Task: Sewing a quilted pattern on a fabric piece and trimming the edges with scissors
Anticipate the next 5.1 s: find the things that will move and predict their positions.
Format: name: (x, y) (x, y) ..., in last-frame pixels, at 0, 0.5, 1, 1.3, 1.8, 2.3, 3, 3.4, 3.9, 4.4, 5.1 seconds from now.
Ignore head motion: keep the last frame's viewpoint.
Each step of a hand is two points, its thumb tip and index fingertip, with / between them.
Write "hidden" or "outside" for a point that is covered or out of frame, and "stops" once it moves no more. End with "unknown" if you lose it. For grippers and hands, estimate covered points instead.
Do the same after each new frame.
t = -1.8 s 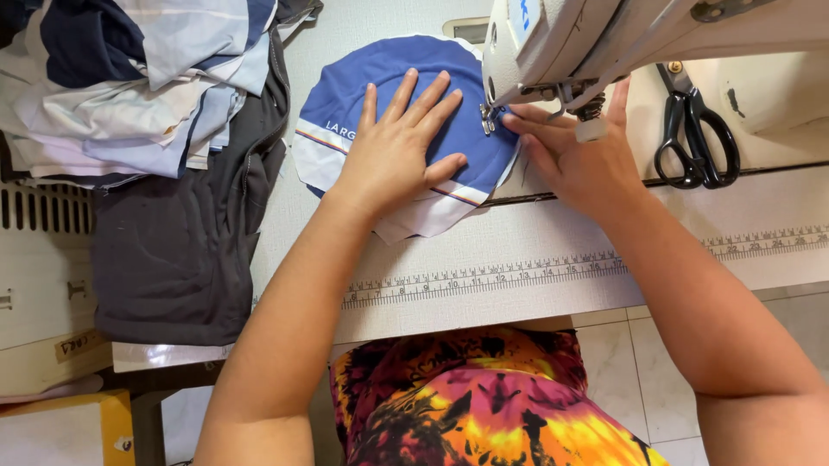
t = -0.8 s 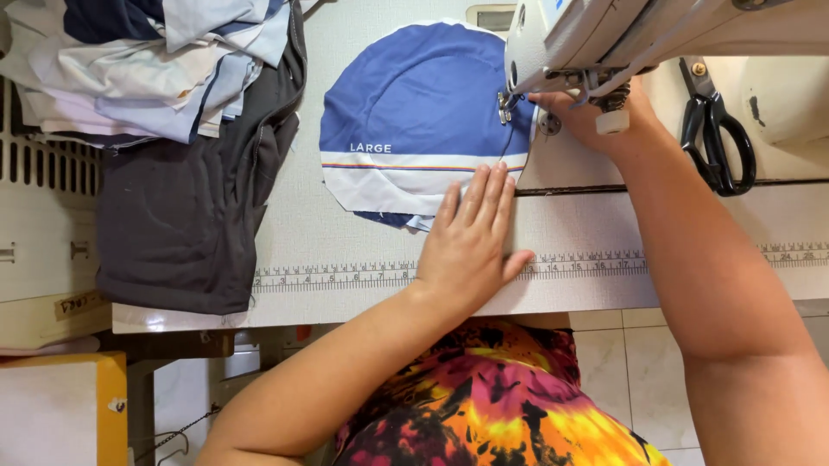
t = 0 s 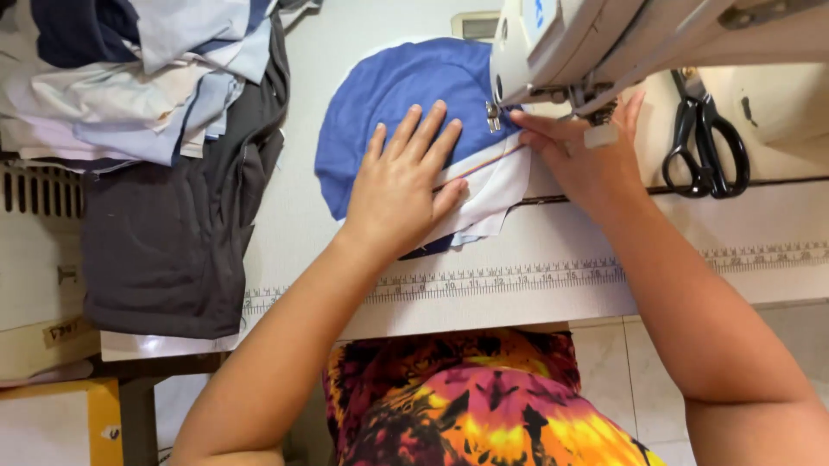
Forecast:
round blue and white fabric piece: (422, 146) (439, 155) (446, 157) (445, 155) (441, 139) (443, 135) (443, 129) (447, 120) (444, 124) (445, 123) (438, 125)
left hand: (465, 184)/(458, 124) (505, 221)/(502, 158) (472, 174)/(454, 104) (466, 175)/(442, 100) (457, 160)/(443, 84) (458, 153)/(439, 77) (459, 145)/(427, 71) (463, 221)/(464, 155) (489, 246)/(482, 173) (460, 128)/(466, 67) (456, 131)/(444, 69)
right hand: (528, 130)/(514, 120) (512, 169)/(510, 140) (531, 142)/(518, 116) (530, 135)/(515, 113) (529, 128)/(519, 106) (526, 114)/(527, 100) (529, 102)/(553, 97) (513, 198)/(510, 150) (509, 196)/(507, 149) (530, 170)/(519, 139) (519, 171)/(522, 125)

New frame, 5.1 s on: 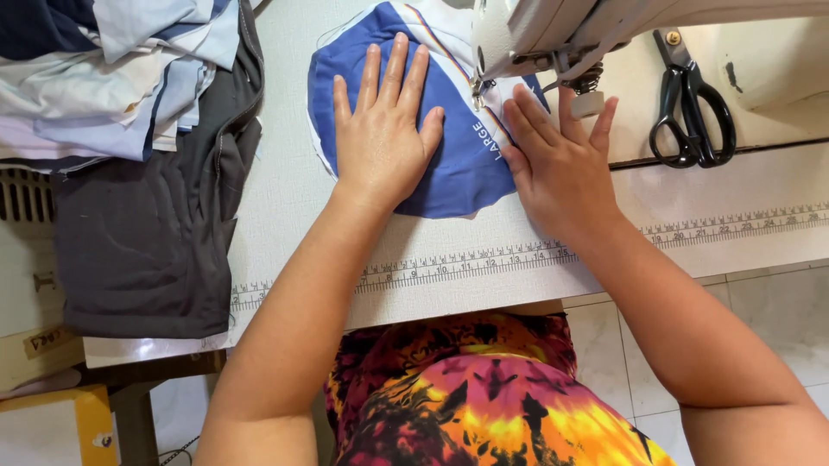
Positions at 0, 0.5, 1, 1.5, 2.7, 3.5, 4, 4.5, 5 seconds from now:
round blue and white fabric piece: (421, 107) (420, 103) (422, 101) (425, 108) (438, 118) (439, 113) (433, 104) (430, 97) (433, 85)
left hand: (440, 113)/(424, 49) (432, 117)/(402, 55) (450, 219)/(463, 162) (498, 243)/(490, 172) (485, 176)/(432, 91) (469, 163)/(449, 115) (458, 138)/(439, 62) (459, 131)/(429, 57) (453, 117)/(422, 50)
right hand: (506, 151)/(506, 103) (517, 127)/(508, 87) (532, 108)/(516, 81) (516, 127)/(511, 89) (516, 131)/(504, 92) (519, 112)/(510, 74) (504, 135)/(517, 79) (497, 142)/(512, 84) (504, 150)/(517, 87)

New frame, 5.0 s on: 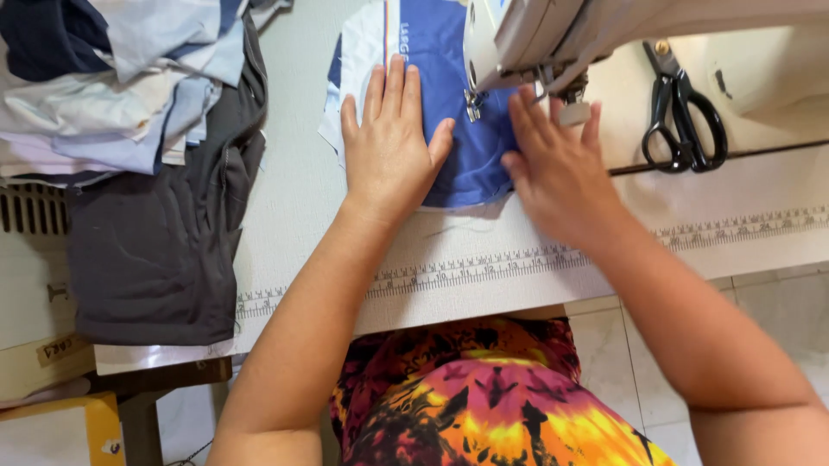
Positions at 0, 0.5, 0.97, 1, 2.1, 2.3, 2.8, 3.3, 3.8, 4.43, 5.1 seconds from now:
round blue and white fabric piece: (430, 96) (428, 89) (422, 92) (419, 91) (409, 111) (413, 119) (420, 129) (421, 125) (439, 137) (444, 133) (451, 132)
left hand: (451, 126)/(419, 62) (433, 122)/(416, 60) (437, 122)/(402, 65) (438, 123)/(401, 67) (436, 199)/(455, 164) (451, 204)/(464, 170) (491, 212)/(503, 180) (459, 156)/(435, 80) (493, 206)/(478, 140) (470, 157)/(441, 81) (465, 164)/(422, 100)
right hand: (501, 157)/(512, 95) (511, 169)/(496, 124) (503, 184)/(487, 142) (510, 178)/(493, 138) (513, 157)/(493, 123) (517, 139)/(496, 115) (507, 137)/(491, 108) (505, 140)/(493, 107) (516, 135)/(497, 110) (517, 138)/(496, 114) (515, 152)/(495, 116)

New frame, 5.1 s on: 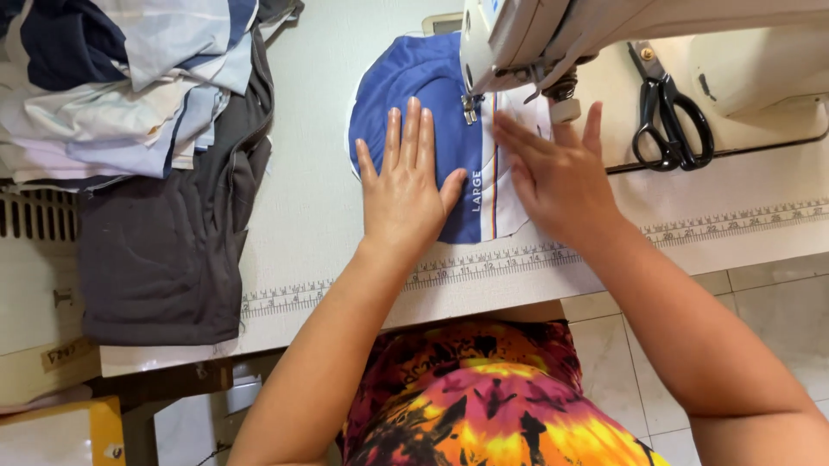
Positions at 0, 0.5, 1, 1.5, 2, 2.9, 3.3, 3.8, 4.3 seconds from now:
round blue and white fabric piece: (451, 136) (447, 123) (450, 116) (445, 104) (440, 104) (445, 120) (447, 120) (442, 126) (450, 119)
left hand: (465, 168)/(423, 106) (453, 165)/(426, 100) (443, 187)/(406, 123) (443, 190)/(401, 125) (470, 223)/(448, 160) (528, 215)/(503, 158) (483, 216)/(467, 156) (519, 228)/(505, 167) (545, 233)/(536, 169)
right hand: (512, 154)/(493, 120) (510, 152)/(490, 116) (522, 143)/(502, 116) (519, 143)/(497, 117) (528, 138)/(507, 120) (508, 157)/(490, 129) (517, 131)/(498, 112) (522, 130)/(504, 106) (523, 130)/(496, 117)

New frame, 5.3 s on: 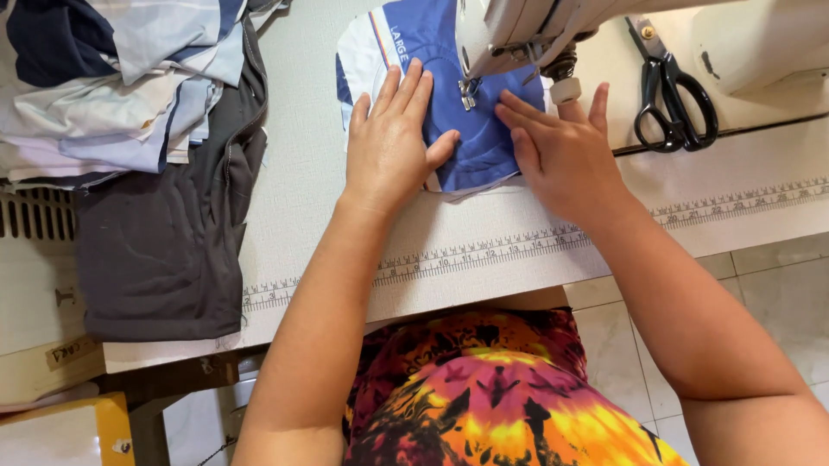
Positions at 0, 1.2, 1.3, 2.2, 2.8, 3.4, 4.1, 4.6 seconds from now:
round blue and white fabric piece: (442, 93) (429, 103) (428, 100) (445, 121) (454, 128) (457, 114) (453, 107) (450, 100)
left hand: (454, 137)/(427, 74) (448, 183)/(404, 123) (449, 189)/(406, 126) (501, 212)/(485, 170) (550, 202)/(526, 137) (537, 218)/(534, 162) (470, 153)/(428, 76) (484, 144)/(417, 82)
right hand: (516, 127)/(496, 104) (515, 133)/(495, 111) (510, 149)/(488, 127) (509, 151)/(488, 129) (535, 116)/(509, 104) (528, 99)/(504, 84) stops

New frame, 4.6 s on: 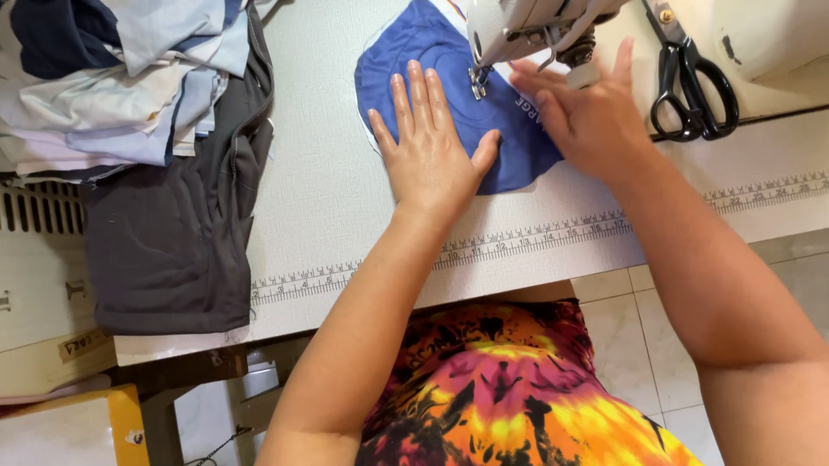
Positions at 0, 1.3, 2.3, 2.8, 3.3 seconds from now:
round blue and white fabric piece: (461, 92) (455, 77) (453, 72) (447, 84) (446, 82)
left hand: (495, 137)/(427, 73) (493, 129)/(422, 69) (422, 123)/(359, 55) (438, 147)/(427, 116) (434, 92)/(437, 50)
right hand: (542, 95)/(513, 80) (542, 84)/(518, 62) (552, 95)/(532, 66) (533, 106)/(521, 79) (480, 62)/(472, 35)

